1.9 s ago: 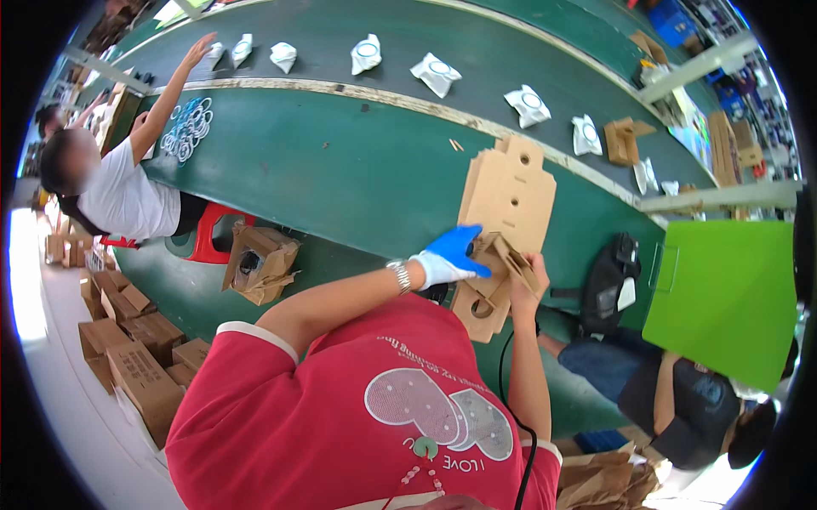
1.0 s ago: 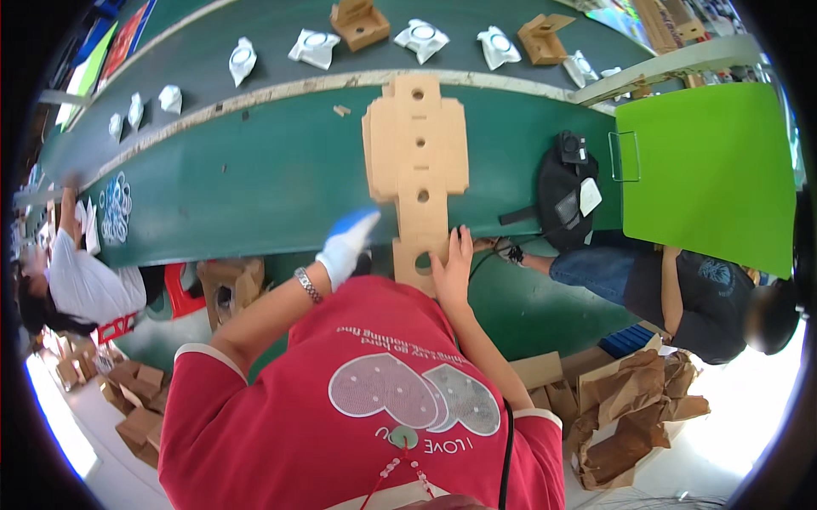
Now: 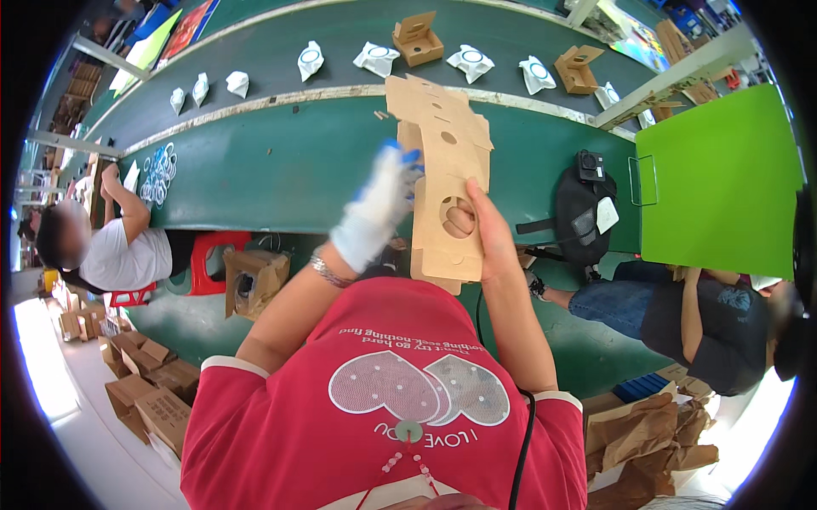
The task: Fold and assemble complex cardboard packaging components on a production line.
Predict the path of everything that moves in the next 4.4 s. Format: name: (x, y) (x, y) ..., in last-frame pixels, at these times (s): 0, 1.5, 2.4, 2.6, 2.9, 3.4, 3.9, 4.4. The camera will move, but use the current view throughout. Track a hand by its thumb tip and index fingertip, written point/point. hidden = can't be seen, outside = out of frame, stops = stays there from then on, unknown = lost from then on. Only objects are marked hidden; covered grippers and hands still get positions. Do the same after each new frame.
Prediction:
brown die-cut cardboard box: (449, 159) (399, 249) (429, 249) (425, 251) (443, 115) (397, 161) (368, 233) (374, 214)
left hand: (391, 150)/(418, 156) (372, 193)/(394, 185) (405, 209)/(407, 201) (414, 201)/(408, 191) (366, 168)/(370, 115) (392, 170)/(404, 161) (343, 210)/(346, 187) (342, 175)/(329, 154)
right hand: (474, 180)/(465, 209) (454, 189)/(417, 190) (413, 213)/(424, 207) (415, 206)/(426, 197) (470, 165)/(464, 167) (391, 219)/(439, 177) (394, 226)/(379, 210) (401, 184)/(413, 181)

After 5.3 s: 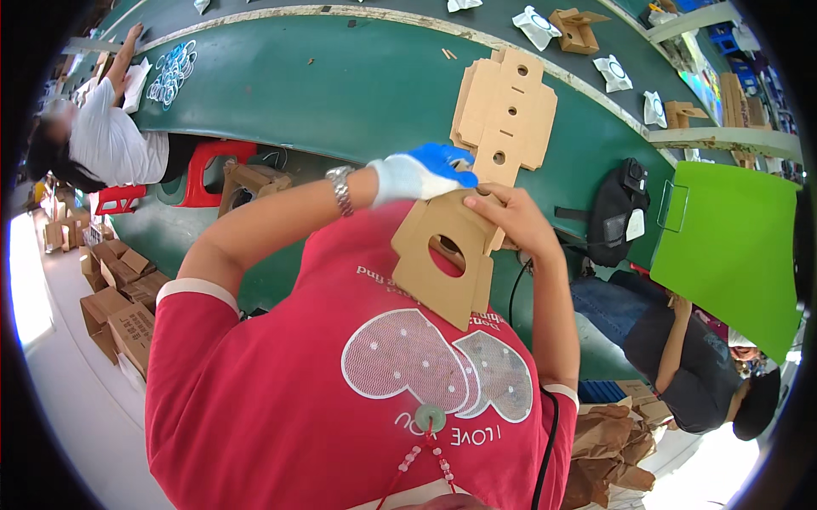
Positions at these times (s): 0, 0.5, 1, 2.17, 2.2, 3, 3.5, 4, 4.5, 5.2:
brown die-cut cardboard box: (453, 236) (497, 162) (513, 160) (486, 176) (485, 178) outside outside stops
brown die-cut cardboard box: hidden hidden hidden (523, 121) (523, 121) (523, 121) (523, 121) (530, 135) (543, 150) (486, 177)
left hand: (476, 183)/(468, 169) (463, 194)/(466, 124) (513, 191)/(520, 139) (470, 174)/(479, 157) (471, 173)/(479, 156) (457, 7)/(454, 7) (454, 140)/(452, 136) (474, 220)/(481, 200) (498, 201)/(500, 196) (475, 127)/(486, 127)
right hand: (471, 198)/(471, 196) (516, 163)/(525, 169) (518, 168)/(524, 174) (493, 182)/(504, 163) (494, 181)/(504, 162) (512, 184)/(547, 185) (486, 219)/(520, 211) (487, 227)/(518, 216) (510, 195)/(496, 198) (584, 152)/(527, 142)

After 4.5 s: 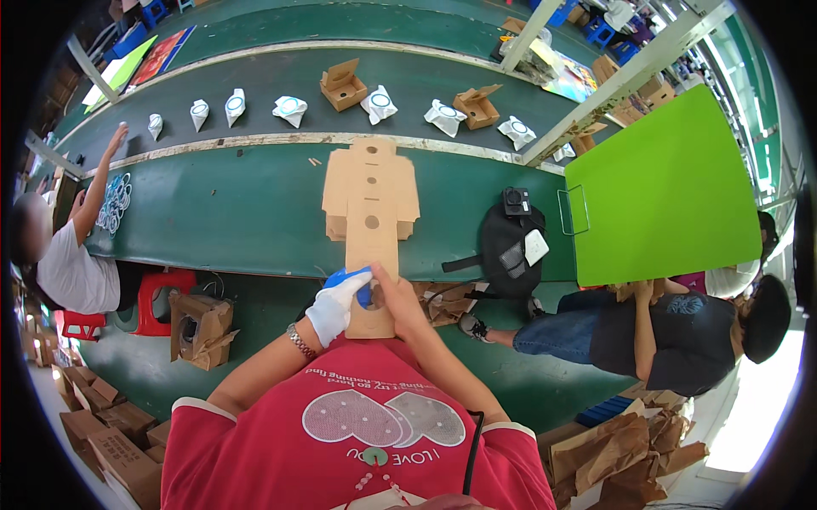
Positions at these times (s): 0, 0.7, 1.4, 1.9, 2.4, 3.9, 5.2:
brown die-cut cardboard box: (371, 214) (311, 251) (339, 294) (331, 340) (349, 333) (371, 197) (336, 331)
left hand: (365, 274)/(370, 271) (303, 216)/(317, 213) (279, 268)/(307, 237) (319, 271)/(332, 260) (333, 275)/(331, 255) (305, 241)/(302, 189) (329, 306)/(334, 278)
right hand: (375, 266)/(370, 274) (411, 200)/(362, 214) (374, 281)/(377, 240) (364, 268)/(347, 261) (400, 252)/(364, 250) (413, 235)/(408, 226) (376, 297)/(359, 297)

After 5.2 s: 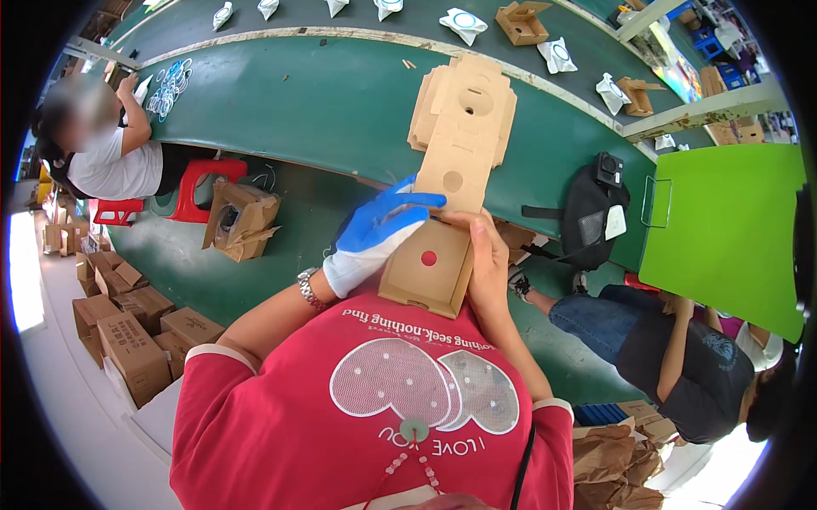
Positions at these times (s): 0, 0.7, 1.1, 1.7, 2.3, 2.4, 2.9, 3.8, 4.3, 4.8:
brown die-cut cardboard box: (434, 249) (436, 252) (422, 262) (425, 168) (476, 142) (477, 138) (459, 147) (430, 161) (437, 163) (469, 48)
left hand: (417, 218)/(429, 188) (400, 189)/(421, 198) (440, 187)/(436, 174) (418, 123)/(429, 126) (483, 181)/(486, 112) (481, 175)/(484, 115) (462, 178)/(465, 121) (432, 162)/(444, 145) (438, 162)/(442, 148) (437, 71)/(438, 76)
right hand: (474, 222)/(451, 216) (496, 213)/(474, 222) (436, 214)/(439, 195) (451, 161)/(455, 154) (475, 158)/(487, 165) (477, 158)/(489, 166) (471, 159)/(485, 162) (470, 169)/(470, 157) (460, 170)/(463, 162) (479, 135)/(502, 136)

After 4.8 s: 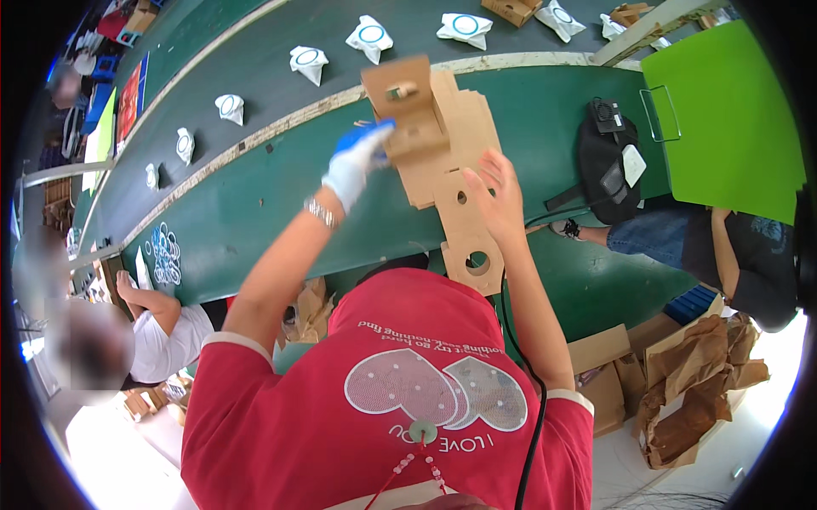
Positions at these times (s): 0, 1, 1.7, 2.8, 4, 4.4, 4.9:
brown die-cut cardboard box: (406, 112) hidden (484, 17) stops
brown die-cut cardboard box: (457, 166) (440, 175) (384, 258) (437, 265) (427, 178) (394, 195) (456, 269)
left hand: (387, 128)/(390, 123) (456, 272)/(448, 255) (296, 229)/(333, 196) (410, 203)/(397, 171) (344, 187)/(385, 155) (405, 223)/(402, 181) (420, 250)/(445, 218)
right hand: (466, 175)/(488, 155) (485, 254)/(497, 231) (438, 291)/(432, 311) (474, 202)/(463, 188) (496, 185)/(497, 185) (447, 265)/(470, 188) (502, 247)/(479, 209)

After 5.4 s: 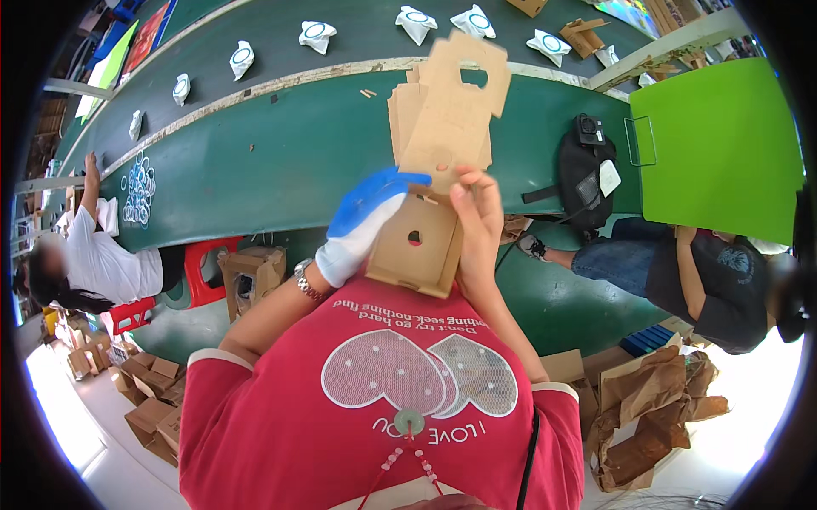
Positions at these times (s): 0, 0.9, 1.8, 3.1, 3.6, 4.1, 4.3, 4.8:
brown die-cut cardboard box: (421, 223) (434, 281) (457, 172) (421, 206) (440, 199) (430, 164) (430, 55) hidden
left hand: (403, 198)/(417, 177) (415, 202)/(426, 202) (464, 200)/(460, 129) (411, 192)/(421, 175) (426, 185)/(431, 170) (408, 164)/(402, 155) (409, 60)/(412, 61) (380, 149)/(385, 150)
right hand: (457, 190)/(457, 177) (453, 206)/(444, 208) (457, 174)/(466, 176) (454, 199)/(450, 179) (450, 191)/(452, 175) (454, 165)/(469, 151) (480, 171)/(495, 168) (462, 234)/(487, 215)

